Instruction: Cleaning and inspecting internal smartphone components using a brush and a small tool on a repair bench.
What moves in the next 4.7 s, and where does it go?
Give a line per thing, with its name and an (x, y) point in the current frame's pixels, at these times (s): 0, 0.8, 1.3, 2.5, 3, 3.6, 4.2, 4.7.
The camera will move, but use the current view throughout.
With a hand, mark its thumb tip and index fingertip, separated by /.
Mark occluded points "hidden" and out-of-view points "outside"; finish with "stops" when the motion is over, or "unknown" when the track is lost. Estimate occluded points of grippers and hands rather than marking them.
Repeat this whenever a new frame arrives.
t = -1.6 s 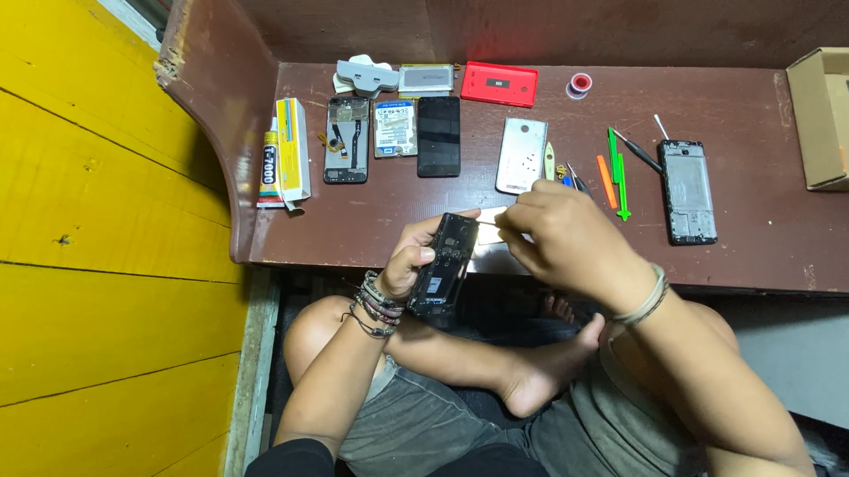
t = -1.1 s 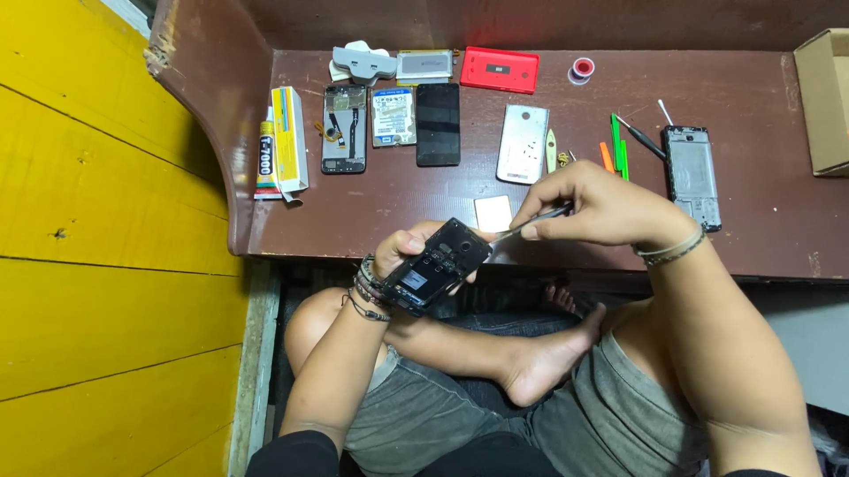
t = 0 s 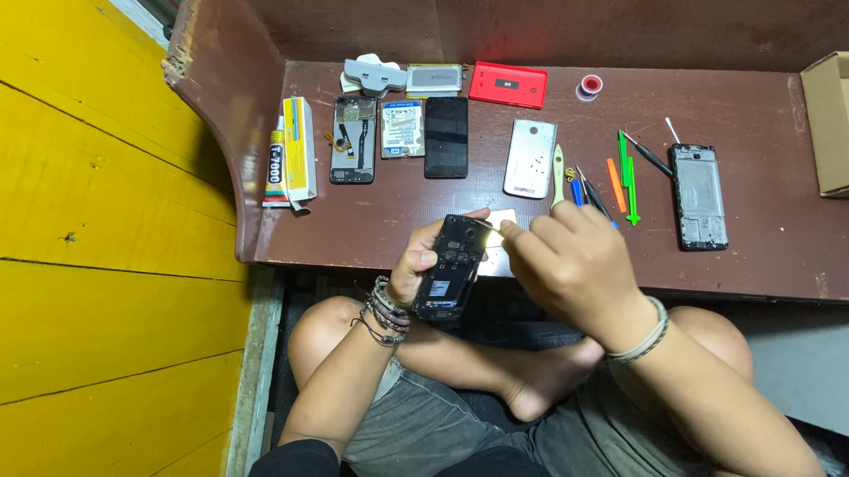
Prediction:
black screwdriver with red cap: (496, 229) (521, 236) (537, 237) (511, 230) (543, 233) (506, 225) (489, 224) (541, 243)
left hand: (431, 259)/(482, 212) (438, 267)/(487, 229) (429, 258)/(492, 258) (452, 265)/(493, 221) (442, 268)/(498, 263) (453, 256)/(483, 207) (459, 259)/(479, 202) (458, 279)/(496, 231)
right hand: (511, 231)/(511, 227) (521, 240)/(521, 239) (526, 248)/(516, 245) (517, 235)/(515, 231) (524, 247)/(516, 241) (504, 228)/(499, 217) (505, 223)/(500, 226) (525, 249)/(525, 247)

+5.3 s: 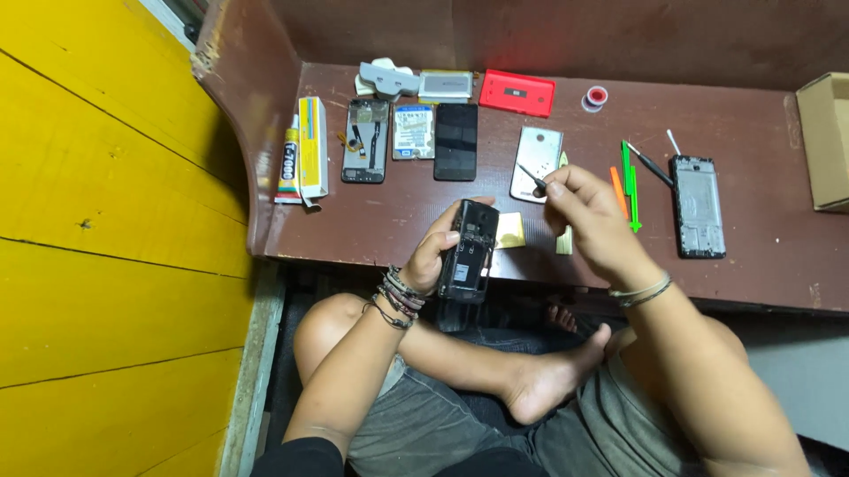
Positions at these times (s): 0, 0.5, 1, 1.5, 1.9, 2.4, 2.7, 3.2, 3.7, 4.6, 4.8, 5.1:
opened smartphone body with circuit board: (468, 252) (461, 221) (459, 232) (462, 241) (465, 247) (461, 231) (451, 219) (450, 222) (432, 196) (485, 239) (490, 236) (492, 233)
black plastic phone midframe: (471, 249) (472, 216) (488, 208) (501, 216) (505, 218) hidden hidden hidden hidden hidden hidden hidden
black screwdriver with red cap: (539, 183) (500, 226) (524, 215) (536, 216) (529, 218) (543, 186) (530, 182) (520, 185) (604, 191) stops
left hand: (454, 237)/(487, 196) (448, 217)/(438, 168) (458, 228)/(446, 171) (465, 239)/(461, 182) (459, 229)/(477, 196) (447, 212)/(457, 181) (428, 201)/(454, 180) (429, 203)/(453, 190) (406, 177)/(432, 162) (463, 223)/(485, 185) (469, 221)/(494, 180) (475, 219)/(496, 176)
right hand: (554, 187)/(539, 192) (472, 265)/(485, 213) (499, 249)/(504, 219) (521, 246)/(523, 234) (538, 224)/(551, 248) (516, 199)/(520, 200) (536, 192)/(530, 186) (533, 190)/(521, 178) (483, 319)/(480, 311) (474, 297)/(483, 297) (473, 298)/(478, 294) (469, 297)/(470, 289)

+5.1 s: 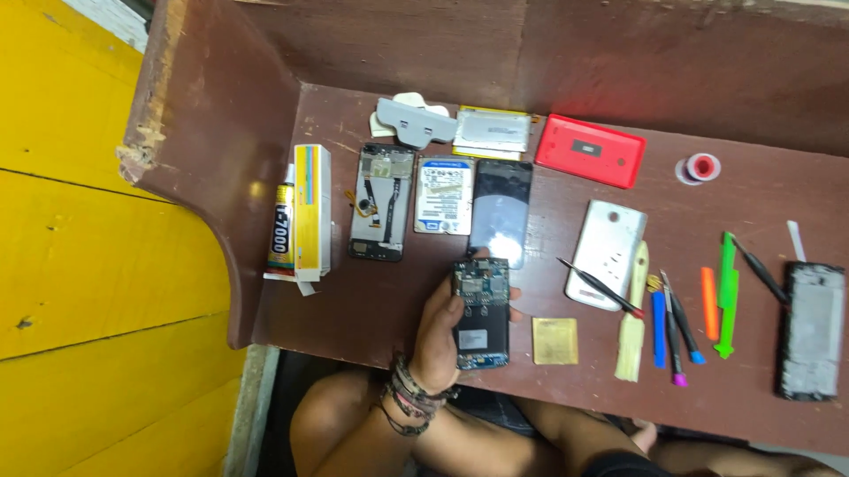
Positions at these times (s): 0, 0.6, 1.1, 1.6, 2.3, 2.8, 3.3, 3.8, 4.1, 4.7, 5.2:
opened smartphone body with circuit board: (482, 313) (445, 234) (444, 236) (455, 277) (467, 280) (446, 271) (428, 259) (434, 269) (433, 270) (431, 276) (431, 276)
black plastic phone midframe: hidden hidden (512, 209) (535, 225) (510, 242) (531, 226) (548, 216) (564, 210) (569, 208) (570, 208) (462, 271)
left hand: (465, 300)/(487, 250) (424, 205)/(456, 195) (431, 216)/(452, 216) (432, 264)/(466, 248) (442, 268)/(466, 253) (413, 243)/(449, 236) (425, 258)/(419, 229) (429, 276)/(423, 230) (430, 269)/(420, 224) (414, 243)/(400, 215) (472, 274)/(489, 249)
right hand: (457, 347)/(458, 337) (483, 368)/(471, 353) (544, 193)/(552, 170) (590, 227)/(589, 205) (525, 267)/(518, 243) (554, 255)/(558, 228) (569, 247)/(575, 221) (588, 240)/(587, 216) (592, 238)/(592, 216) (591, 239)/(592, 219) (477, 304)/(475, 306)

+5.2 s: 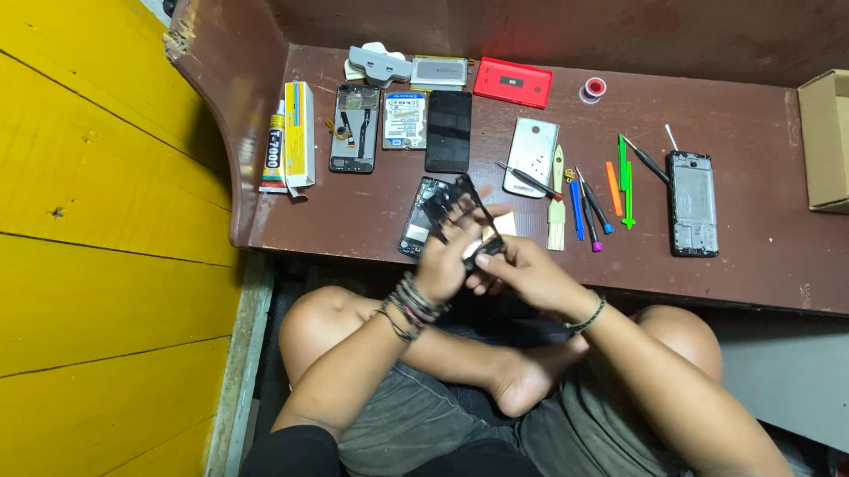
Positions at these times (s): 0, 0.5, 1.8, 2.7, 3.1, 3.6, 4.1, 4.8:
black plastic phone midframe: (464, 223) (355, 171) (433, 143) (457, 200) (461, 199) (461, 199) (464, 199) (501, 228)
cream cleaning brush: (557, 199) (557, 199) (557, 199) (557, 199) (557, 199) (566, 188) (594, 178) (597, 234)
blue plastic pry tool: (577, 209) (577, 209) (580, 190) (615, 168) (626, 167) stops
left hand: (475, 224)/(493, 198) (384, 190)/(381, 135) (387, 126)/(458, 117) (422, 182)/(480, 202) (424, 182)/(473, 191) (426, 179)/(481, 177) (423, 174)/(496, 188) (481, 209)/(503, 180)
right hand: (481, 257)/(478, 260) (600, 209)/(605, 206) (582, 212)/(590, 217) (587, 202)/(596, 208) (555, 213)/(574, 212) (563, 208)/(573, 210) (600, 196)/(609, 161) (530, 211)/(521, 207)

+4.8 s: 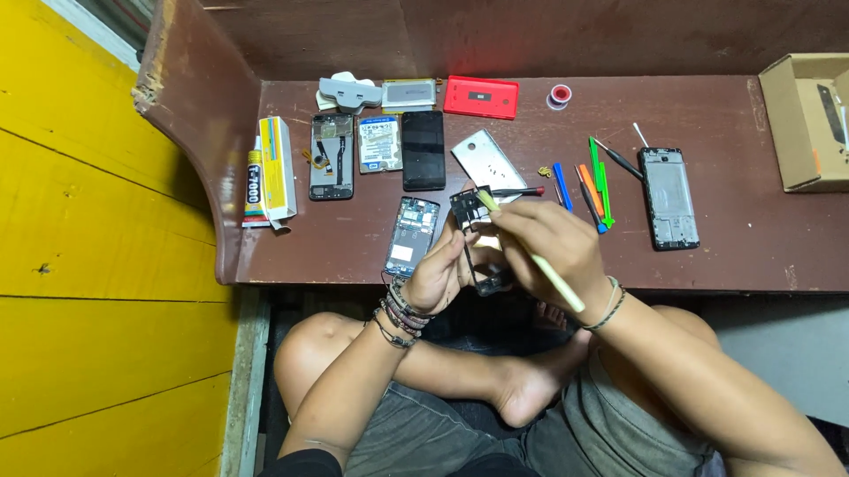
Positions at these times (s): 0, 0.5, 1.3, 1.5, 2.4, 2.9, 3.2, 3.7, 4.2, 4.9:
cream cleaning brush: (532, 252) (521, 256) (542, 234) (534, 251) (562, 215) (535, 248) (536, 249) (519, 248) (522, 229) (520, 234)
left hand: (458, 225)/(479, 194) (475, 242)/(476, 189) (470, 245)/(476, 191) (466, 243)/(475, 197) (458, 235)/(476, 197) (459, 232)/(473, 198) (463, 228)/(470, 195) (466, 231)/(476, 198) (461, 226)/(468, 197) (458, 226)/(467, 192)
right hand: (503, 224)/(493, 221) (502, 218)/(490, 218) (521, 218)/(512, 205) (502, 238)/(495, 231) (538, 202)/(521, 199) (510, 221)/(487, 219) (507, 224)/(489, 223) (496, 222)/(479, 219) (508, 212)/(495, 212) (496, 216)/(485, 209)

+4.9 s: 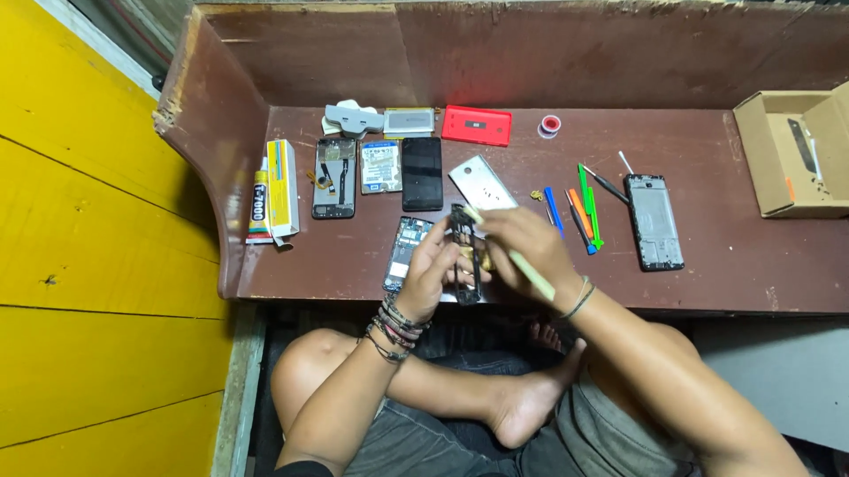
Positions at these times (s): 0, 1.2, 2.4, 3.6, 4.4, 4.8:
cream cleaning brush: (511, 253) (528, 232) (534, 246) (511, 254) (545, 237) (559, 217)
left hand: (453, 246)/(461, 215) (448, 247)/(456, 208) (445, 243)/(466, 218) (454, 249)/(469, 222) (468, 260)/(470, 224) (460, 252)/(466, 216)
right hand: (488, 236)/(478, 229) (508, 215)/(494, 213) (510, 228)/(499, 226) (493, 228)/(486, 226) (501, 217)/(497, 221) (512, 208)/(517, 205)

